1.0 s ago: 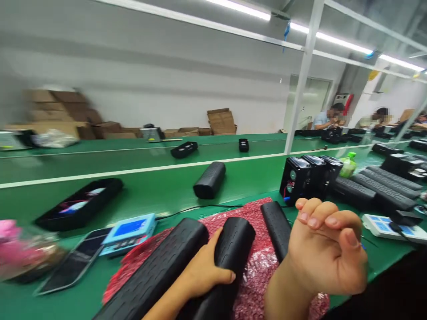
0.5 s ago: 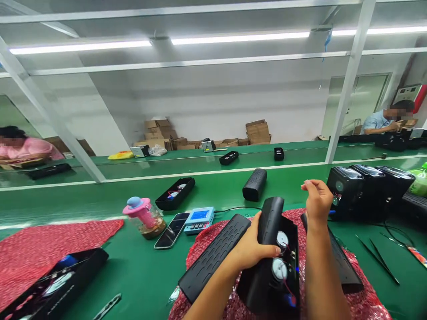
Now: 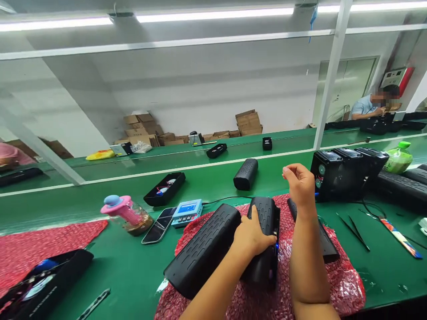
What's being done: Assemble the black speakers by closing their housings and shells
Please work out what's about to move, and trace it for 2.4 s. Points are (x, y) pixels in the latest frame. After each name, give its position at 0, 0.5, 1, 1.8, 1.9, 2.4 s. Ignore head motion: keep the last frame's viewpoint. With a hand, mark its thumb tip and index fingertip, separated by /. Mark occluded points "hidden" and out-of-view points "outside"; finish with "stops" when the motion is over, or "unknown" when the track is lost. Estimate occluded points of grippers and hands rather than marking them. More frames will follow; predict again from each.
black speaker with patterned shell: (263, 242) (261, 238) (262, 239) (262, 239) (259, 239) (232, 224)
left hand: (274, 239)/(252, 206) (274, 238)/(253, 207) (275, 237)/(254, 206) (281, 248)/(254, 209) (274, 245)/(252, 208) (234, 232)/(200, 187)
right hand: (285, 168)/(284, 172) (331, 166)/(325, 171) (343, 167)/(338, 172) (341, 167)/(336, 172) (336, 166)/(331, 171) (255, 192)/(257, 168)

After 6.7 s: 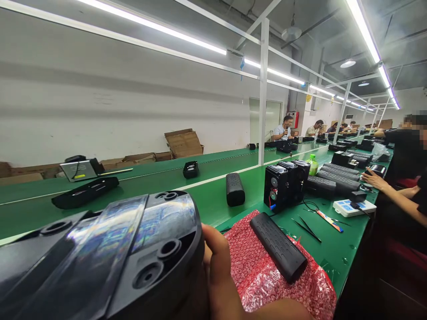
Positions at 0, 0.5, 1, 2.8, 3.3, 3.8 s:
black speaker with patterned shell: (113, 267) (107, 264) hidden (207, 189) (214, 197) (208, 203)
black speaker with patterned shell: hidden hidden hidden (174, 314) (174, 314) outside
right hand: (136, 262)/(176, 218) (130, 261)/(173, 215) outside/(184, 224) unknown

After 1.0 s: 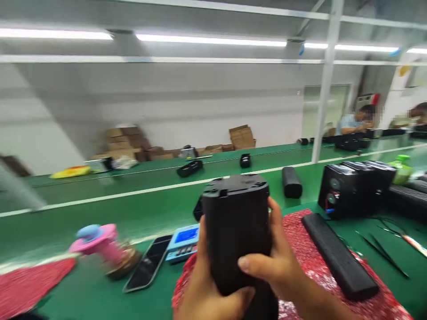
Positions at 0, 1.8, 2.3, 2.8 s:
black speaker with patterned shell: (239, 244) (265, 176) (271, 184) (279, 186)
black speaker with patterned shell: hidden (239, 260) (239, 260) (214, 293)
left hand: (253, 282)/(209, 220) (261, 172)/(253, 168) (261, 189)/(255, 186) (231, 294)/(221, 238)

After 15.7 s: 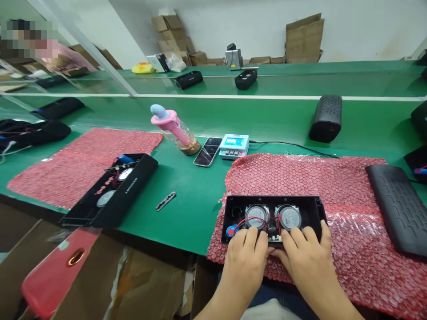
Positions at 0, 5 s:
open black speaker housing with two drivers: (274, 220) (299, 217)
left hand: (267, 243)/(265, 235) (273, 227)/(284, 223)

